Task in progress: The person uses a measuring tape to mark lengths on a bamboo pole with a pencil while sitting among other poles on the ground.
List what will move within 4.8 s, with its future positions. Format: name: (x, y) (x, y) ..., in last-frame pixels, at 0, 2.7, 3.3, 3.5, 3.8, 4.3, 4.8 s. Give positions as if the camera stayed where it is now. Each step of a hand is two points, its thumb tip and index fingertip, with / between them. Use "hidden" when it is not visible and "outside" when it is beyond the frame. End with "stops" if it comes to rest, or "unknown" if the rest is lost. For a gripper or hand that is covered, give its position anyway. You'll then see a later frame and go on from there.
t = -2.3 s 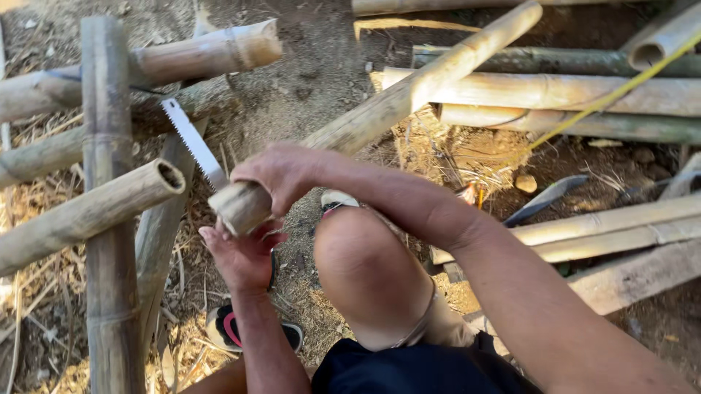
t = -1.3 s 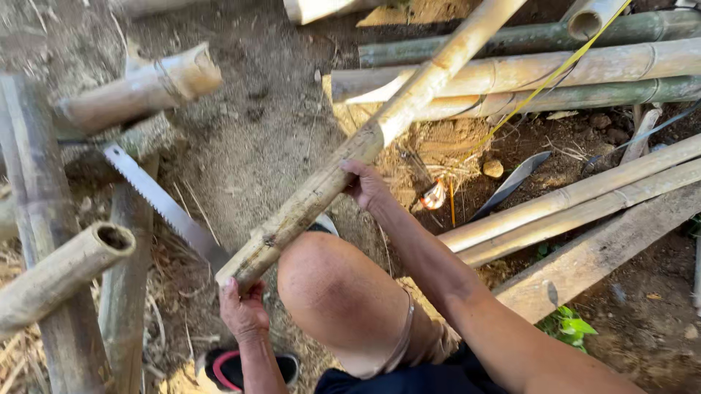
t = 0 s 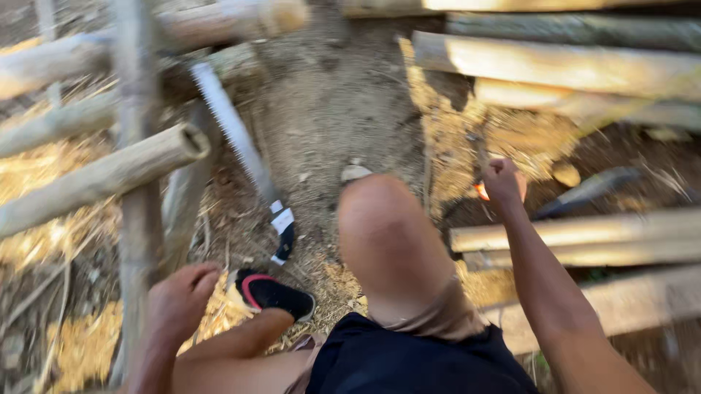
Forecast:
long bamboo pole: (96, 178) (205, 173) (224, 165) (212, 177) (172, 194) (184, 198) (280, 126)
left hand: (218, 275)/(213, 265) (172, 187)/(198, 190) (131, 194)/(157, 192) (158, 206)/(177, 225) (172, 296)/(114, 285) (180, 291)/(132, 290) (175, 278)/(129, 277)
right hand: (480, 164)/(487, 164) (475, 116)/(474, 79) (321, 147)/(292, 108) (291, 172)/(265, 136) (270, 188)/(235, 141) (254, 188)/(230, 165) (414, 112)/(385, 64)

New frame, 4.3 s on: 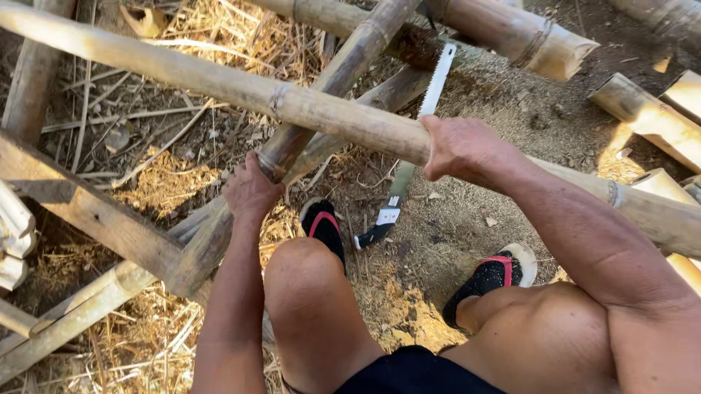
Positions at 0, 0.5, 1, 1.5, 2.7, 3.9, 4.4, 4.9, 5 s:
long bamboo pole: (356, 124) (481, 134) (481, 125) stops
orange tape measure with yellow tape: hidden (625, 340) (625, 340) (625, 340) (575, 289) (481, 183) (537, 215) (470, 175) (471, 171)
left hand: (282, 186)/(250, 155) (281, 171)/(252, 141) (268, 135)/(245, 98) (302, 145)/(308, 119) (540, 265)/(531, 256) (318, 118)/(322, 110) (378, 117)/(375, 109) (340, 96)/(334, 95) (340, 93)/(334, 93)
right hand: (439, 172)/(430, 136) (630, 229)/(637, 168) (616, 211)/(659, 174) (604, 290)/(601, 285) (500, 247)/(493, 244) outside outside outside outside

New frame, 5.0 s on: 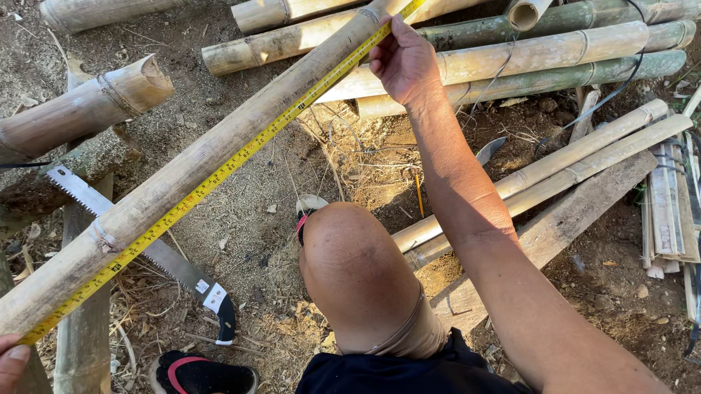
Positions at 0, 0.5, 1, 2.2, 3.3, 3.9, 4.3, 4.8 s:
orange tape measure with yellow tape: (9, 350) (47, 321) (20, 309) (18, 305) (24, 307) (19, 310) (15, 315) (12, 314)
orange pencil: (418, 195) (418, 195) hidden (85, 254) (96, 274) (104, 267) (104, 266) (110, 263)
left hand: (45, 307)/(43, 312) (46, 309)/(44, 321) (89, 271)/(98, 277) (83, 244)/(76, 235) (92, 241)/(81, 239) stops
right hand: (402, 16)/(387, 22) (419, 158)/(428, 158) (412, 164)/(410, 160) (127, 215)/(124, 217) (132, 231)/(131, 233) (135, 231)/(134, 232) stops

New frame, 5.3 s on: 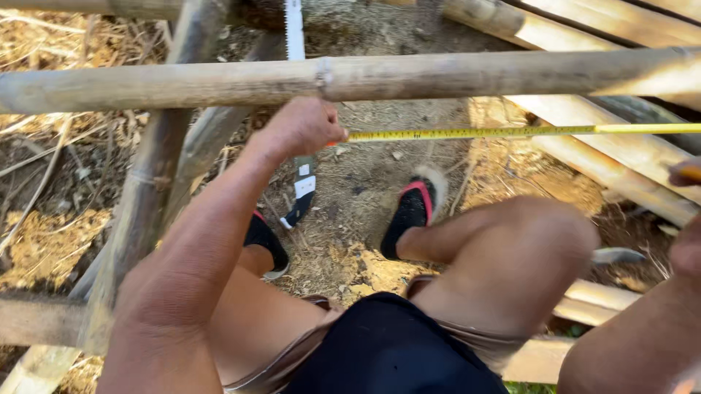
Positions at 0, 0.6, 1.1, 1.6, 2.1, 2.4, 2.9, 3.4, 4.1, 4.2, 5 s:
hand saw with black handle: (298, 109) (298, 109) (269, 129) (258, 137) (263, 134) (258, 142) (213, 219) (60, 382) (207, 161) (206, 158) (202, 206)
long bamboo pole: (334, 79) (334, 79) (334, 79) (334, 79) (334, 79) (257, 103) (248, 88) (245, 88) (252, 88) (250, 90) (245, 86)
orange tape measure with yellow tape: (332, 139) (510, 218) (536, 201) stops
orange pencil: (690, 173) (573, 210) (525, 226) hidden hidden hidden hidden hidden hidden hidden hidden
left hand: (342, 139)/(325, 143) (448, 219)/(447, 200) (305, 212)/(299, 216) (284, 224)/(277, 218) (282, 226)/(277, 220) (297, 228)/(278, 219) (303, 258)/(272, 233) outside/(227, 385) (296, 249)/(288, 229) (295, 249)/(277, 223) (281, 312)/(274, 280)
right hand: (624, 149)/(614, 152) (465, 219)/(453, 217) (509, 213)/(510, 215) (481, 194)/(481, 193) (479, 125)/(477, 101) (338, 126)/(314, 77) (312, 117)/(305, 66) (281, 114)/(295, 65) (271, 99)/(299, 70) (270, 92)/(297, 64) (265, 80)/(302, 71)

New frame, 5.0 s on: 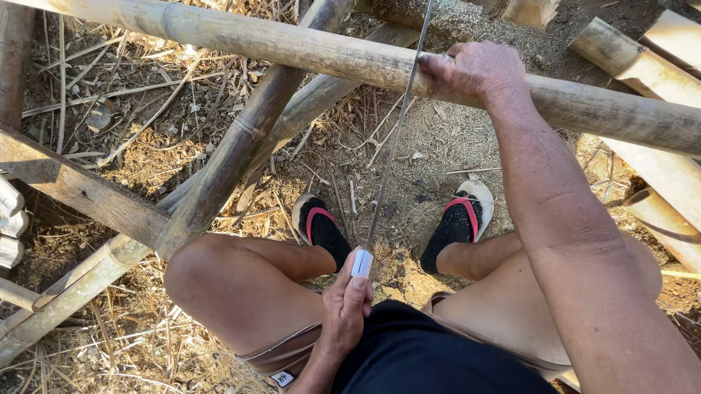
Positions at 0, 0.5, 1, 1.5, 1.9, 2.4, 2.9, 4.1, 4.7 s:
hand saw with black handle: (394, 142) (424, 41) (409, 99) (402, 119) (430, 21) (436, 2) outside (408, 94) (416, 73)
long bamboo pole: (394, 68) (396, 71) (395, 70) (395, 69) (385, 53) (405, 74) (399, 67) (403, 67) (404, 75)
left hand: (361, 273)/(360, 244) (398, 146)/(395, 128) (375, 225)/(373, 200) (377, 228)/(370, 202) (415, 119)/(414, 105) (407, 119)/(408, 102) (403, 121)/(404, 107) (366, 221)/(369, 202) (381, 207)/(371, 182)
right hand: (424, 66)/(454, 69) (422, 68)/(454, 71) (424, 67)/(456, 74) (427, 69)/(458, 70) (433, 66)/(463, 52) (449, 118)/(465, 67) (450, 111)/(462, 67) (456, 109)/(468, 75) (449, 118)/(469, 81)

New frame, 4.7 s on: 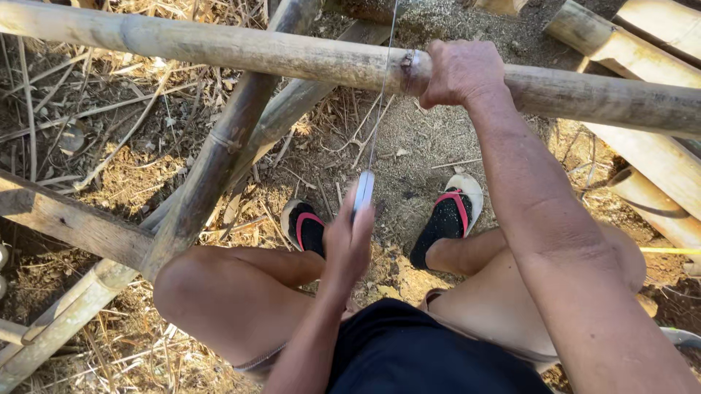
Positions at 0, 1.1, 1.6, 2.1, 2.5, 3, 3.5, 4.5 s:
hand saw with black handle: (388, 66) (364, 99) (359, 123) (412, 146) (435, 151) (352, 98) (369, 132) (383, 56)
long bamboo pole: (378, 68) (370, 56) (385, 68) (385, 68) (385, 68) (385, 68) (372, 66) (375, 68)
left hand: (365, 206)/(353, 181) (344, 252)/(338, 227) (326, 249)/(345, 266) (333, 291)/(360, 286) (348, 291)/(368, 290) (330, 231)/(341, 217) (344, 273)/(341, 246) (361, 190)/(361, 173)
right hand: (427, 109)/(445, 70) (422, 95)/(441, 58) (430, 49)/(439, 36) outside outside (513, 29)/(525, 20) (429, 110)/(444, 62) (431, 105)/(447, 70)

